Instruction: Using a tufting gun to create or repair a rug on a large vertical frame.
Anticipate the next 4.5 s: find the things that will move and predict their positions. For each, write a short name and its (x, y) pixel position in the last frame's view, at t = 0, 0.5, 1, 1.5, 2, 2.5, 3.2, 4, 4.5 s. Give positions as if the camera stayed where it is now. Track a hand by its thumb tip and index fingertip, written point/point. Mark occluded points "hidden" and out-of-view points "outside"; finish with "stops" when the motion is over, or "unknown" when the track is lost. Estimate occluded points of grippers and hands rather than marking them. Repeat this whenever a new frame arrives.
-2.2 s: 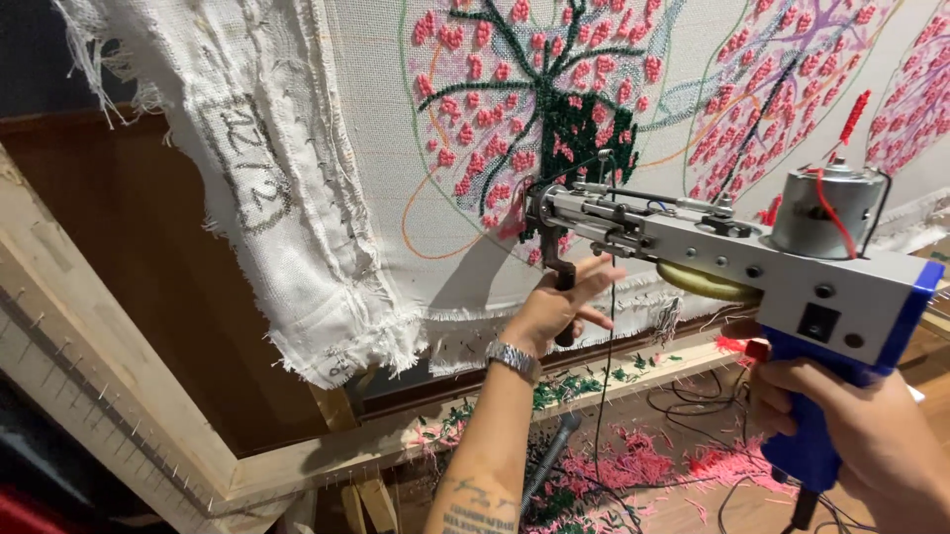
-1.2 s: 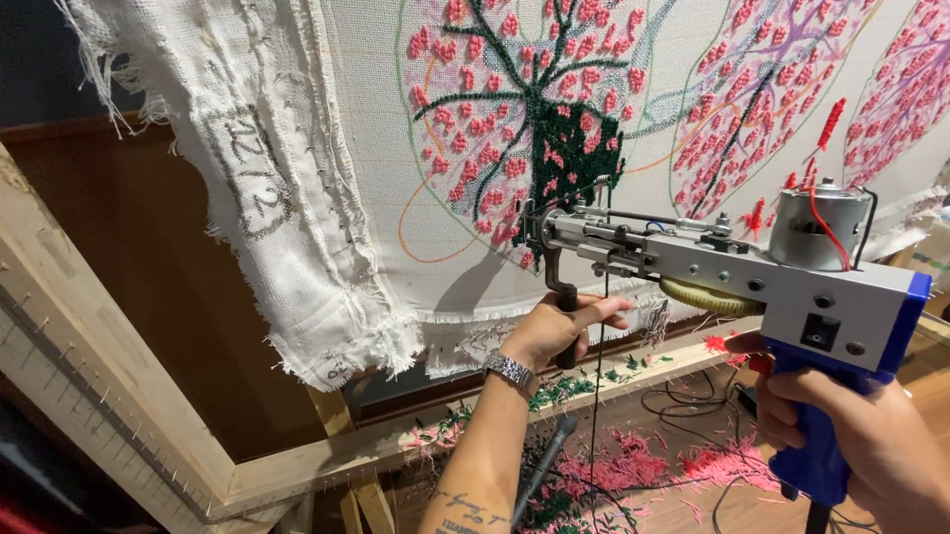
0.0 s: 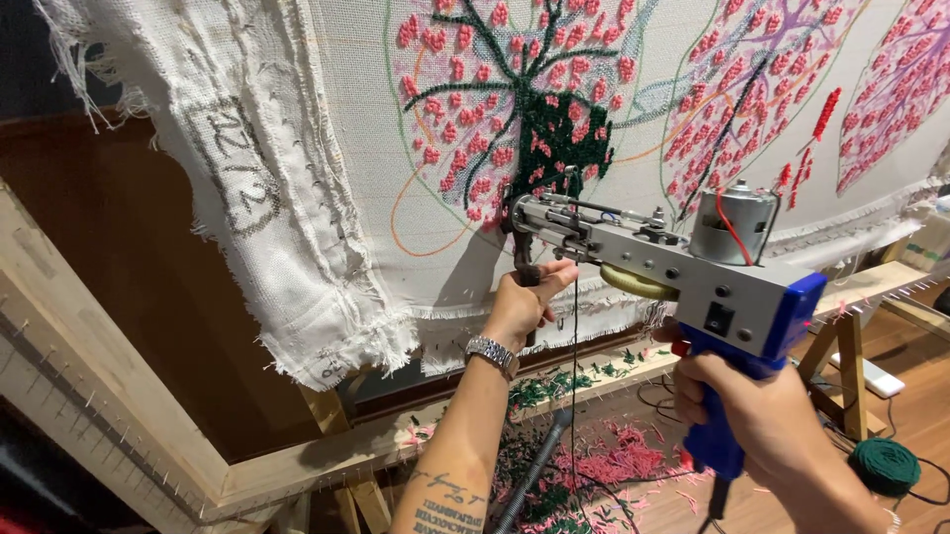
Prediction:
silver tufting gun with blue handle: (686, 277) (735, 303) (701, 282) (669, 267) (677, 257) (685, 249) (773, 278) (716, 265) (669, 259)
left hand: (573, 273)/(570, 269) (608, 294)/(615, 291) (592, 280)/(596, 276) (579, 263)/(568, 260) (580, 252)/(574, 248) (580, 247)/(573, 240) (630, 284)/(627, 293) (607, 292)/(601, 296) (584, 266)/(577, 262)
right hand: (689, 356)/(678, 350) (749, 393)/(738, 374) (707, 369)/(700, 347) (674, 347)/(663, 336) (680, 335)/(672, 326) (687, 329)/(676, 310) (789, 370)/(758, 336) (735, 351)/(722, 328) (675, 340)/(665, 330)

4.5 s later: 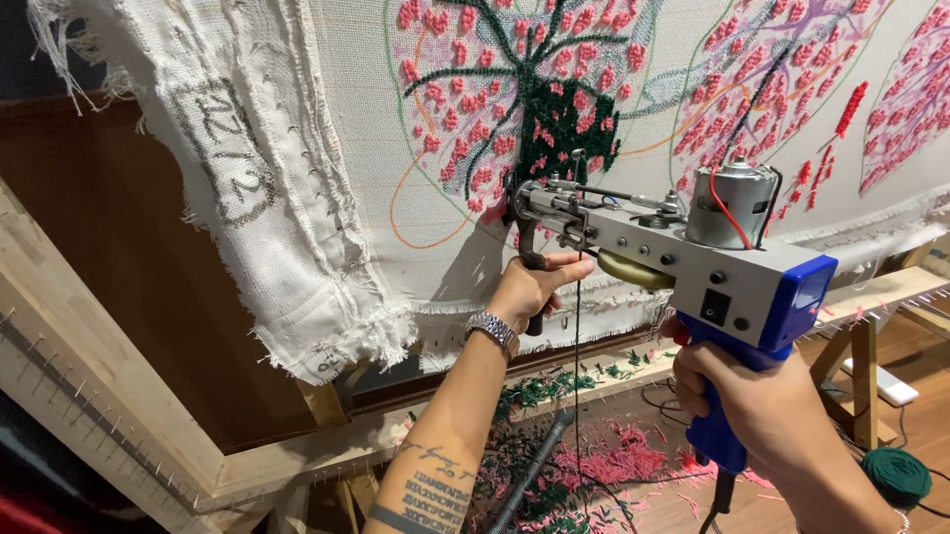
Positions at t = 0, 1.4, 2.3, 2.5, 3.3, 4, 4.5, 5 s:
silver tufting gun with blue handle: (680, 264) (729, 268) (761, 285) (753, 279) (684, 269) (694, 268) (692, 253) (693, 248)
left hand: (590, 268)/(584, 263) (601, 262)/(601, 250) (619, 310)/(615, 312) (618, 302)/(613, 306) (592, 267)/(587, 260) (587, 254)/(585, 250) (587, 243)/(585, 240) (584, 237)/(580, 231)
right hand: (684, 351)/(674, 338) (738, 357)/(722, 336) (785, 384)/(756, 351) (778, 376)/(757, 352) (686, 352)/(672, 338) (685, 350)/(670, 334) (686, 342)/(680, 326) (685, 339)/(679, 324)

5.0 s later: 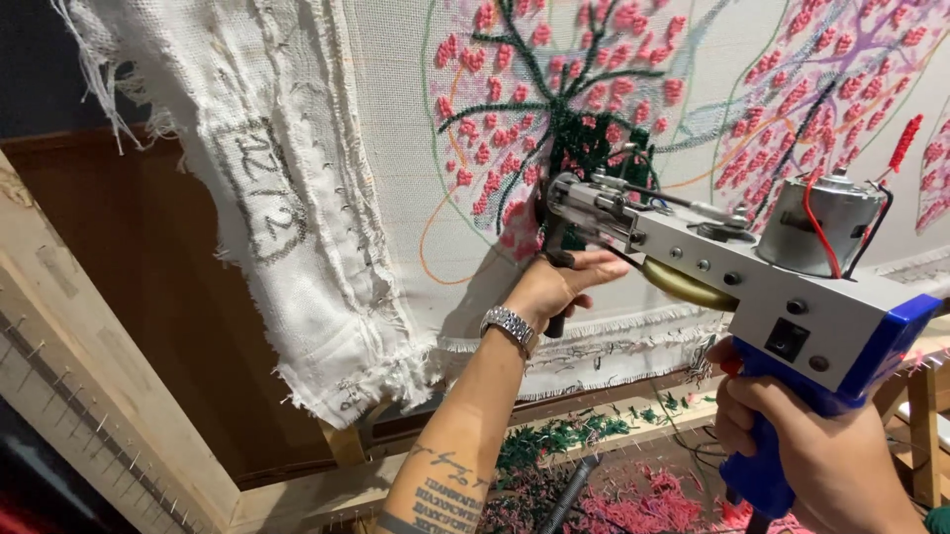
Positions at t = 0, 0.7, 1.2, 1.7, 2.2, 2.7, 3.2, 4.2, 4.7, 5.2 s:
silver tufting gun with blue handle: (741, 285) (807, 308) (879, 314) (809, 324) (768, 318) (710, 325) (723, 321) (823, 326) (802, 321) (767, 319)
left hand: (621, 269)/(615, 261) (656, 281)/(660, 277) (719, 302)/(719, 303) (678, 330)/(666, 333) (657, 317)/(646, 325) (611, 287)/(603, 296) (617, 283)/(617, 280) (688, 321)/(696, 323) (681, 336)/(666, 346) (652, 336)/(639, 341)
right hand: (735, 382)/(726, 366) (818, 413)/(800, 379) (905, 430)/(855, 388) (831, 429)/(801, 388) (784, 419)/(764, 385) (727, 407)/(723, 377) (741, 405)/(730, 367) (862, 435)/(827, 386) (827, 420)/(804, 388) (789, 413)/(767, 389)

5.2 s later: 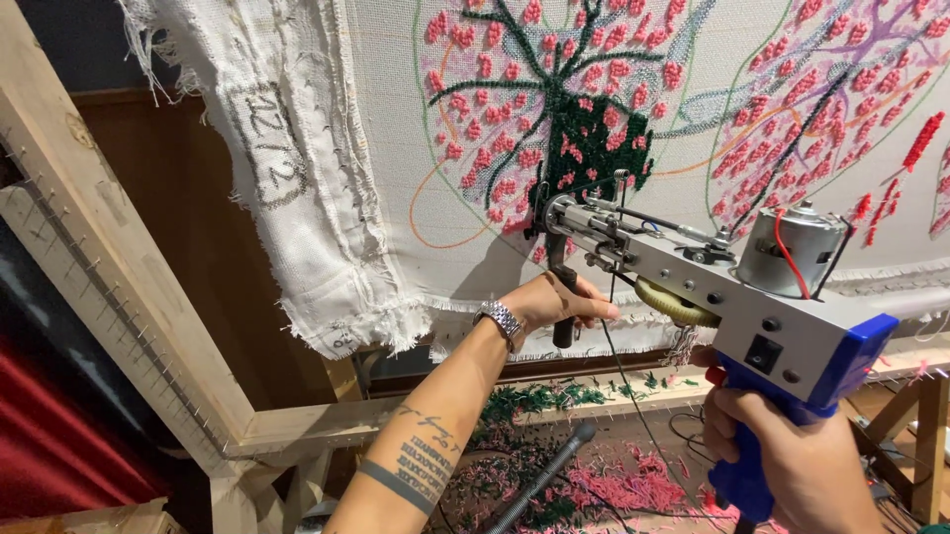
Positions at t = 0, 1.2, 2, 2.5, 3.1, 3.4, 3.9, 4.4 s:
silver tufting gun with blue handle: (726, 304) (647, 319) (651, 317) (656, 315) (663, 304) (663, 292) (666, 279) (669, 265)
left hand: (618, 313)/(608, 318) (552, 269)/(529, 276) (562, 260)/(537, 283) (562, 252)/(535, 278) (564, 243)/(537, 269) (560, 230)/(545, 253) (561, 222)/(543, 244) (562, 207)/(539, 233)
right hand: (726, 393)/(713, 370) (600, 401)/(605, 376) (633, 396)/(634, 370) (633, 387)/(637, 353) (643, 386)/(645, 354) (642, 378)/(642, 346) (650, 374)/(648, 344) (653, 351)/(651, 328)

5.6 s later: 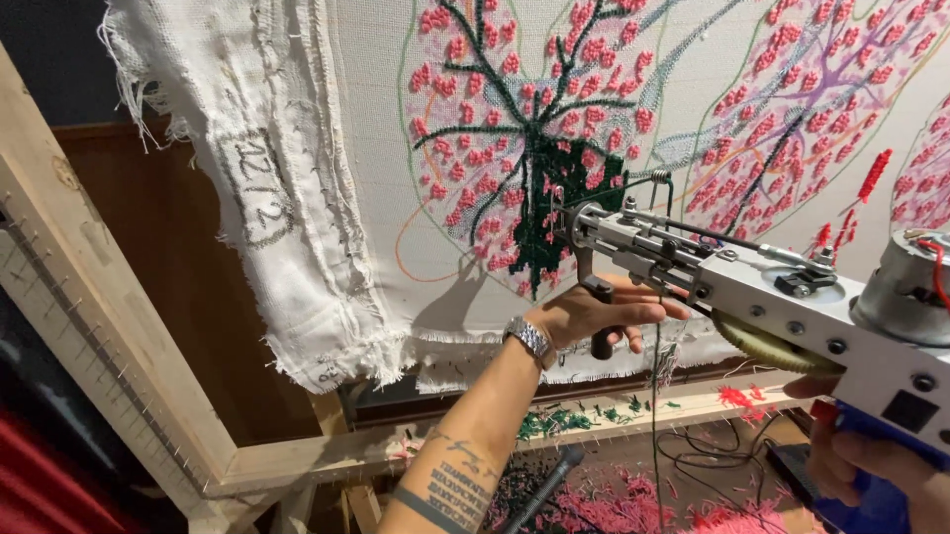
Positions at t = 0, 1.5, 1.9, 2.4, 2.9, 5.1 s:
silver tufting gun with blue handle: (819, 341) (787, 363) (773, 354) (734, 308) (636, 285) (755, 357)
left hand: (661, 313)/(680, 302) (623, 371)/(631, 379) (601, 336)/(621, 345) (549, 318)/(572, 325) (479, 312)/(502, 320) (583, 306)/(586, 326)
right hand: (838, 439)/(811, 398) (820, 437)/(775, 418) (839, 428)/(798, 450) (663, 479)/(676, 493) (813, 463)/(826, 477) unknown

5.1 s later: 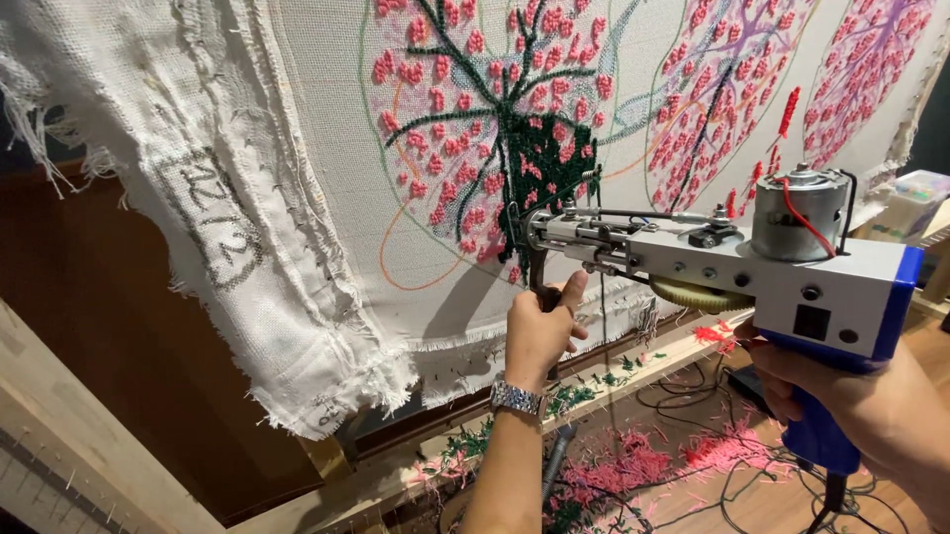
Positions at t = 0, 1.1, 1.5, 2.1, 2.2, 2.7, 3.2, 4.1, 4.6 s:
silver tufting gun with blue handle: (754, 283) (689, 275) (639, 304) (643, 298) (644, 301) (650, 298) (650, 295) (653, 285) (653, 283)
left hand: (584, 274)/(582, 294) (535, 275)/(536, 296) (499, 271)/(483, 277) (492, 270)/(481, 280) (494, 269)/(481, 279) (495, 267)/(480, 275) (494, 259)/(479, 267) (493, 255)/(476, 261) (493, 254)/(475, 260)

